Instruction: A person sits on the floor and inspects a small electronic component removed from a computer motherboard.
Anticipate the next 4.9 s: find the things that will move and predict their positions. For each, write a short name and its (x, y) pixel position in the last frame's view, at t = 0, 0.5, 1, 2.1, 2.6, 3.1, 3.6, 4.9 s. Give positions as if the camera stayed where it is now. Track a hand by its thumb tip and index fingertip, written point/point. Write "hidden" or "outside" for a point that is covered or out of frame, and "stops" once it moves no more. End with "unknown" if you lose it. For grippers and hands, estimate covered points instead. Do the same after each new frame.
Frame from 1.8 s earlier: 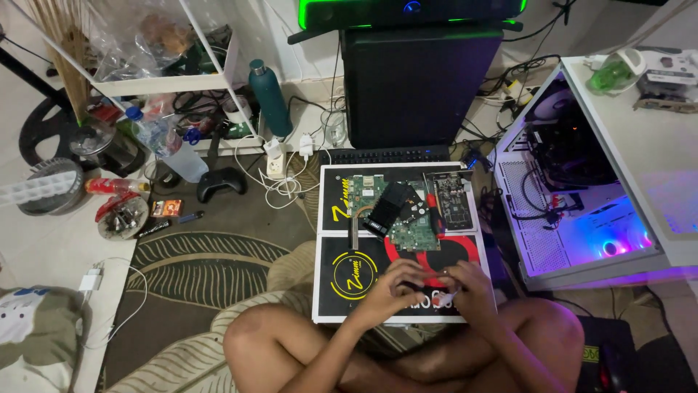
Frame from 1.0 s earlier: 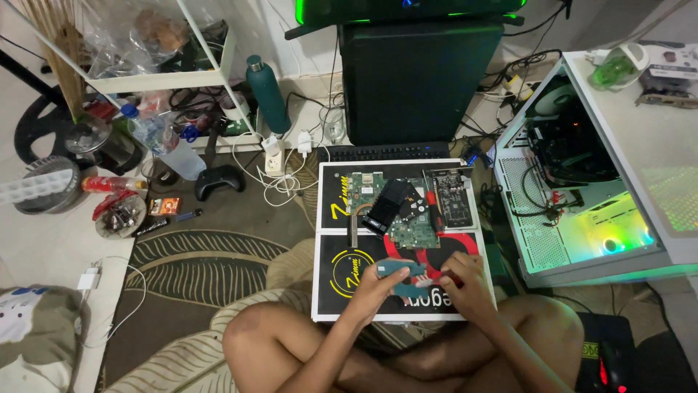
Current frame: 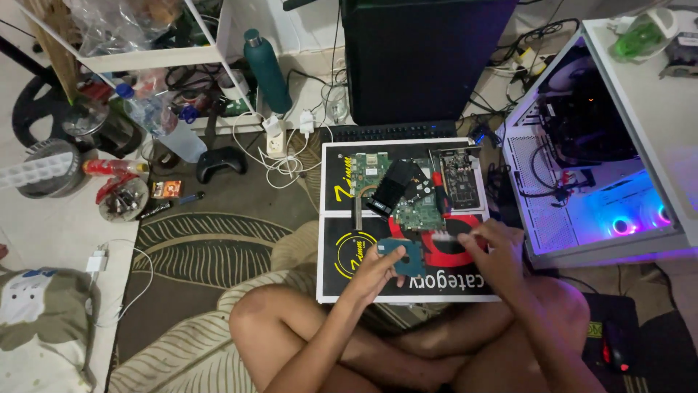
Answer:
toothbrush with reddish handle: (455, 238) (452, 247) (435, 269) (439, 263) (468, 232) (438, 279) (420, 264) (407, 272)
left hand: (402, 248)/(407, 244) (407, 252)/(415, 248) (407, 253)/(412, 250) (403, 249)/(410, 246) (406, 249)/(413, 245) (411, 254)/(414, 234) (391, 235)/(414, 224) (370, 230)/(416, 232)
right hand: (456, 239)/(470, 240) (458, 246)/(461, 246) (436, 264)/(448, 266) (442, 262)/(453, 254) (473, 232)/(474, 240) (440, 275)/(438, 265) (439, 284)/(434, 265) (428, 292)/(421, 275)

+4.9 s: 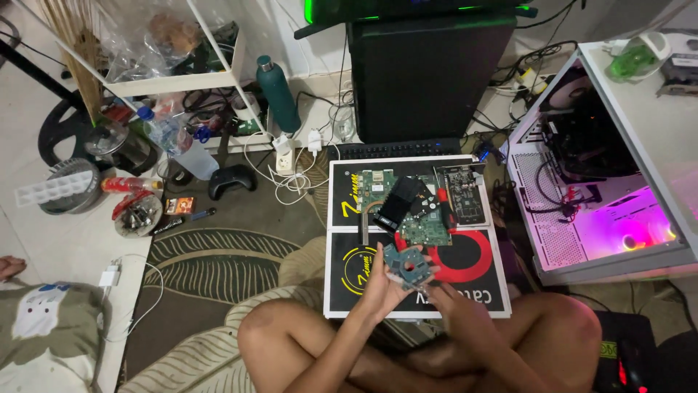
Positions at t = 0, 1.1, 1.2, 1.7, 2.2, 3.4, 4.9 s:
toothbrush with reddish handle: (413, 286) (421, 253) (420, 262) (433, 287) hidden (432, 262) (419, 260)
right hand: (434, 306)/(427, 289) (445, 280)/(433, 269) (442, 294)/(426, 270) (453, 306)/(433, 290) (464, 309)/(438, 280) (461, 294)/(447, 279) (442, 280)/(434, 268)

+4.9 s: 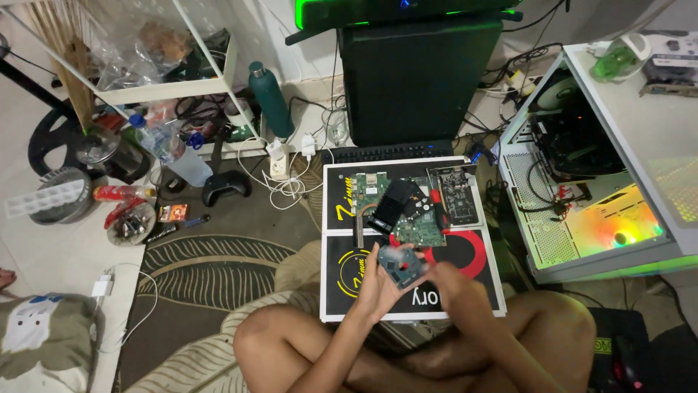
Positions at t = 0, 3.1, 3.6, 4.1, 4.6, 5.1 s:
toothbrush with reddish handle: (412, 263) (444, 286) (450, 287) (441, 292) (421, 283) (419, 281)
left hand: (373, 245)/(411, 245) (392, 250)/(404, 239) (394, 252)/(405, 241) (387, 254)/(402, 242) (400, 259)/(400, 240) (371, 246)/(407, 244)

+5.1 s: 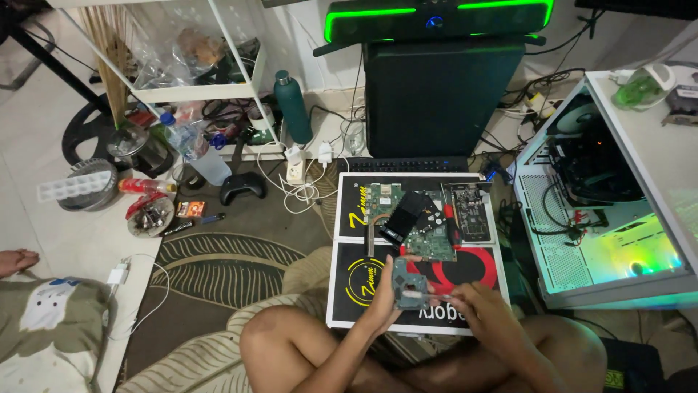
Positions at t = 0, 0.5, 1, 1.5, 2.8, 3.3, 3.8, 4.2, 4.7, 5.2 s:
toothbrush with reddish handle: (432, 296) (437, 291) (433, 295) (426, 302) (425, 314) (436, 300) (439, 284) (423, 312) (427, 312) (434, 285)
left hand: (387, 256)/(422, 257) (394, 259)/(420, 251) (387, 257)/(426, 258) (381, 256)/(423, 257) (401, 263)/(423, 260) (400, 263)/(419, 257) (399, 262)/(424, 258) stops
right hand: (455, 304)/(456, 299) (464, 309)/(448, 297) (467, 310)/(447, 297) (465, 313)/(438, 300) (456, 316)/(442, 309) (462, 318)/(448, 307) (468, 317)/(445, 299) (450, 309)/(454, 323) (459, 330)/(447, 316) (464, 317)/(442, 298)

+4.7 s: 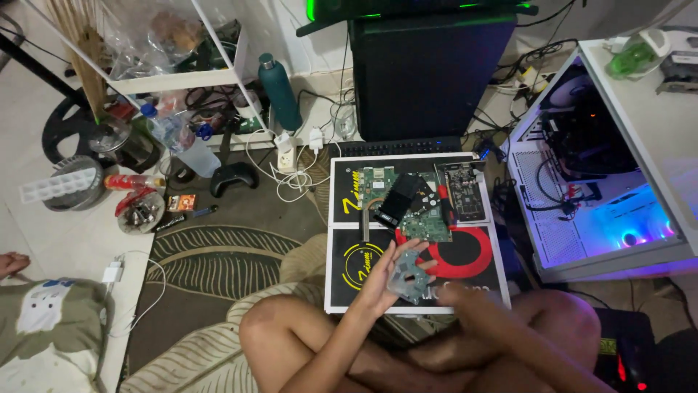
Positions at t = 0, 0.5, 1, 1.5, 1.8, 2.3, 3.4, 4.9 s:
small blue-green circuit board: (409, 277) (407, 277) (407, 276) (406, 276) (406, 274) (408, 275) (402, 262) (402, 278)
toothbrush with reddish handle: (423, 290) (429, 263) (431, 257) (435, 267) (434, 255) (437, 271) (441, 260) (421, 281)
left hand: (390, 243)/(419, 241) (388, 241)/(416, 240) (378, 239)/(417, 240) (375, 239)/(416, 239) (375, 238)/(415, 238) (374, 238)/(415, 236) (384, 234)/(404, 227) (366, 241)/(412, 240)
right hand: (456, 307)/(444, 294) (460, 293)/(438, 276) (463, 289)/(451, 278) (465, 290)/(451, 279) (466, 285)/(448, 270) (463, 288)/(453, 278) (472, 291)/(467, 285) (451, 293)/(444, 290)

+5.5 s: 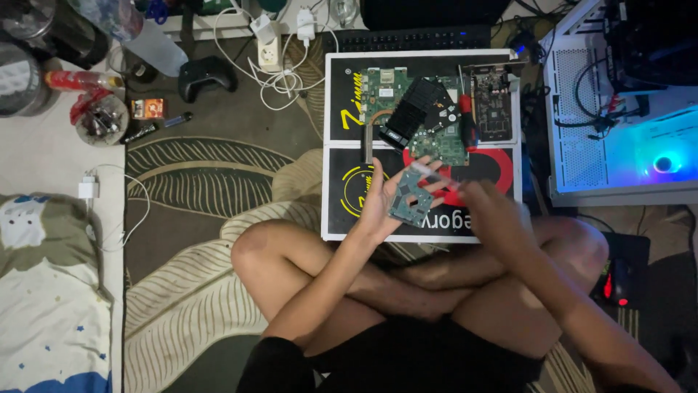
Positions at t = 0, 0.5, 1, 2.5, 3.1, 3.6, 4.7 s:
toothbrush with reddish handle: (441, 178) (447, 169) (436, 188) (427, 213) (428, 203) (426, 207) (434, 182)
left hand: (370, 158)/(428, 158) (371, 149)/(433, 150) (366, 147)/(424, 147) (363, 151)/(423, 150) (368, 153)/(418, 153) (382, 155)/(407, 154) (373, 153)/(421, 152)

